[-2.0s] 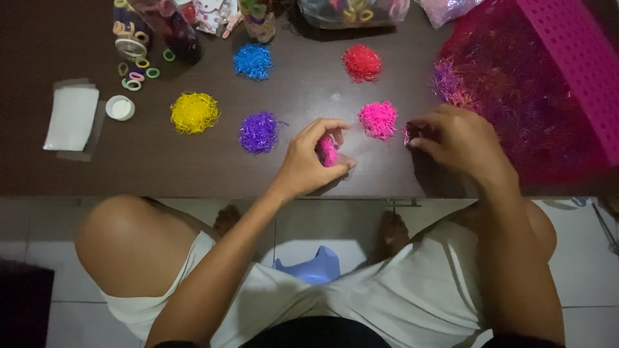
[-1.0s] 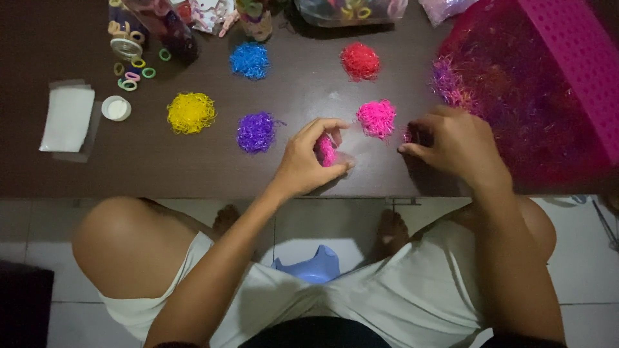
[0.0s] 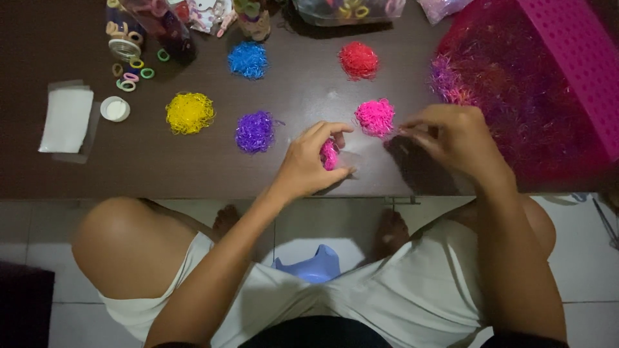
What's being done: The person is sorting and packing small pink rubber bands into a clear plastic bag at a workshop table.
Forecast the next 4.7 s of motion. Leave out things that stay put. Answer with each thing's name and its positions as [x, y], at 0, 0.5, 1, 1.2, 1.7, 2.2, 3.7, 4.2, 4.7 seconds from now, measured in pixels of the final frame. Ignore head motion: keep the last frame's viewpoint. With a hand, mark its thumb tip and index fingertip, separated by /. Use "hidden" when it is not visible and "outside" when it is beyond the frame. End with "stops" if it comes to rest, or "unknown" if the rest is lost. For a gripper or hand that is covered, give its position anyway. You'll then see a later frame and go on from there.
pinch of pink rubber bands: [399, 131] [378, 142] [367, 140] [364, 134] hidden hidden hidden hidden hidden
left hand: [348, 172]/[351, 131] [348, 171]/[353, 132] [348, 171]/[353, 133] [348, 171]/[352, 129] [343, 174]/[355, 135] [345, 177]/[356, 134] [350, 182]/[352, 128] [344, 173]/[355, 133] [343, 176]/[359, 141]
right hand: [408, 136]/[400, 129] [382, 146]/[377, 142] [373, 142]/[375, 139] [374, 141]/[365, 138] [355, 185]/[349, 164] [357, 176]/[345, 158] [369, 155]/[354, 154] [381, 190]/[364, 153] [368, 190]/[340, 165]

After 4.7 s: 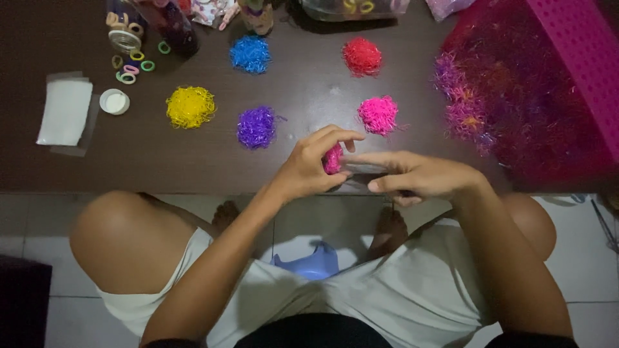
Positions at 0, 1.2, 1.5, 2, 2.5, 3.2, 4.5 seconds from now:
clear plastic bag of pink rubber bands: [338, 159] [351, 141] [350, 139] [350, 144] [347, 146] [342, 144] [327, 139]
left hand: [345, 173]/[362, 138] [350, 151]/[346, 122] [344, 144]/[340, 118] [351, 152]/[350, 124] [339, 132]/[349, 125] [348, 144]/[354, 138] [347, 157]/[334, 110]
right hand: [370, 187]/[342, 162] [392, 155]/[354, 152] [396, 152]/[363, 141] [384, 171]/[355, 140] [388, 168]/[357, 135] [370, 175]/[345, 148] [422, 136]/[423, 122]

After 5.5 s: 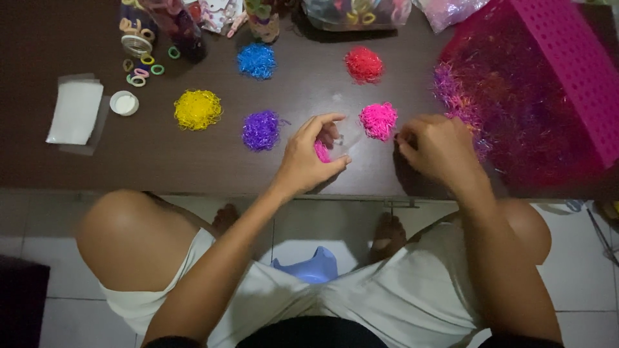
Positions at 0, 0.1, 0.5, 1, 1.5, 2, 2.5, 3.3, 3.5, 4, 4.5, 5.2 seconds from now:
clear plastic bag of pink rubber bands: [332, 144] [331, 144] [332, 145] [332, 151] [332, 155] [333, 157] [333, 161] [333, 165] [333, 166] [330, 168] [329, 167] [334, 164]
pinch of pink rubber bands: [397, 138] [400, 137] [401, 134] [401, 140] [399, 137] [399, 137] [365, 144] [360, 149] hidden hidden hidden hidden
left hand: [347, 163]/[343, 120] [347, 163]/[343, 121] [347, 163]/[344, 121] [344, 171]/[347, 124] [341, 173]/[351, 128] [341, 172]/[352, 131] [344, 178]/[356, 132] [345, 186]/[356, 130] [343, 185]/[356, 130] [351, 194]/[359, 136] [348, 188]/[356, 136] [346, 178]/[359, 139]
right hand: [401, 145]/[404, 139] [407, 145]/[411, 135] [408, 137]/[409, 131] [409, 147]/[409, 139] [408, 140]/[408, 135] [406, 139]/[405, 134] [370, 144]/[369, 142] [359, 156]/[362, 155] [350, 183]/[349, 162] [335, 185]/[335, 164] [341, 169]/[336, 162] [357, 165]/[345, 162]

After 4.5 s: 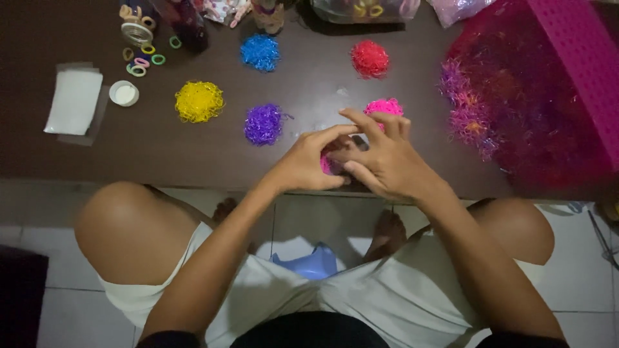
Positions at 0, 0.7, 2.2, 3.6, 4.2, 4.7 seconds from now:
clear plastic bag of pink rubber bands: [333, 163] [337, 160] [332, 141] stops
left hand: [351, 185]/[361, 132] [349, 175]/[364, 136] [349, 153]/[345, 116] [349, 156]/[347, 117] stops
right hand: [345, 166]/[340, 158] [362, 162]/[348, 158] [400, 126]/[407, 121] [440, 120]/[435, 96] [402, 120]/[407, 115] [415, 117]/[419, 113]

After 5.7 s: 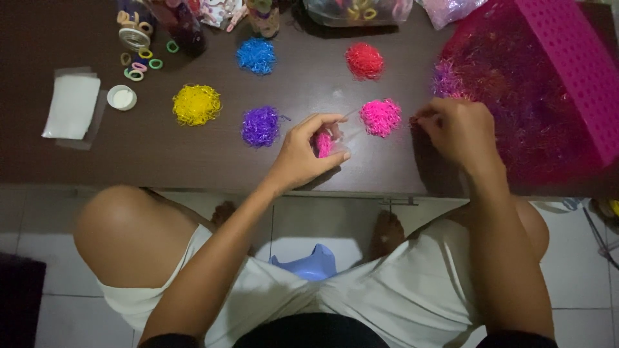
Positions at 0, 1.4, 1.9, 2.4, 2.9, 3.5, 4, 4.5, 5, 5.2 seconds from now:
clear plastic bag of pink rubber bands: [330, 143] [330, 142] [330, 143] [331, 142] [331, 147] [334, 153] [333, 152] [331, 158] [344, 143] [346, 145]
pinch of pink rubber bands: [413, 120] [411, 120] [415, 117] [410, 125] [415, 112] [368, 144] [367, 146] hidden hidden hidden
left hand: [347, 158]/[345, 120] [347, 157]/[344, 120] [348, 159]/[345, 122] [348, 159]/[345, 122] [349, 165]/[349, 125] [350, 171]/[356, 128] [348, 170]/[355, 126] [344, 171]/[356, 131] [333, 132]/[338, 113] [338, 137]/[344, 119]
right hand: [423, 123]/[423, 118] [418, 122]/[421, 118] [427, 121]/[427, 117] [413, 130]/[416, 120] [417, 119]/[419, 113] [369, 145]/[368, 140] [374, 165]/[375, 148] [346, 168]/[331, 158] [379, 145]/[368, 148] [378, 147]/[362, 144]

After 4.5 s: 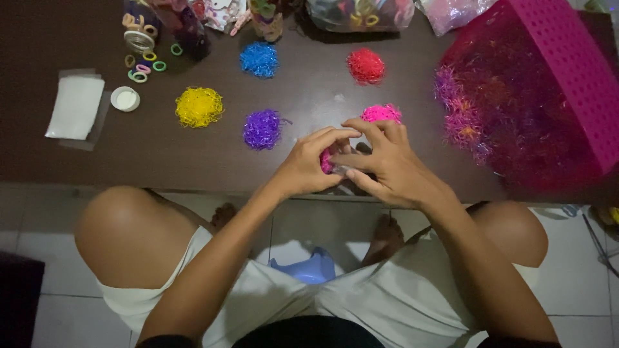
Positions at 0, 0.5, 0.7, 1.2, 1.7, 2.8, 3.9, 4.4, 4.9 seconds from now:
clear plastic bag of pink rubber bands: [333, 161] [346, 147] [348, 149] [350, 151] [345, 150] [343, 156] [343, 173] [333, 159] [335, 161]
left hand: [345, 174]/[358, 135] [335, 136]/[341, 117] [340, 141]/[347, 123] [340, 142]/[347, 133] [345, 146]/[347, 136] [347, 154]/[352, 140] [347, 178]/[368, 148] [346, 175]/[354, 129] [350, 177]/[358, 134]
right hand: [348, 172]/[333, 161] [381, 150]/[370, 152] [379, 151]/[364, 149] [369, 165]/[358, 146] [373, 162]/[359, 146] [366, 167]/[350, 148] [362, 170]/[351, 177] [409, 119]/[395, 108] [407, 141]/[410, 127]

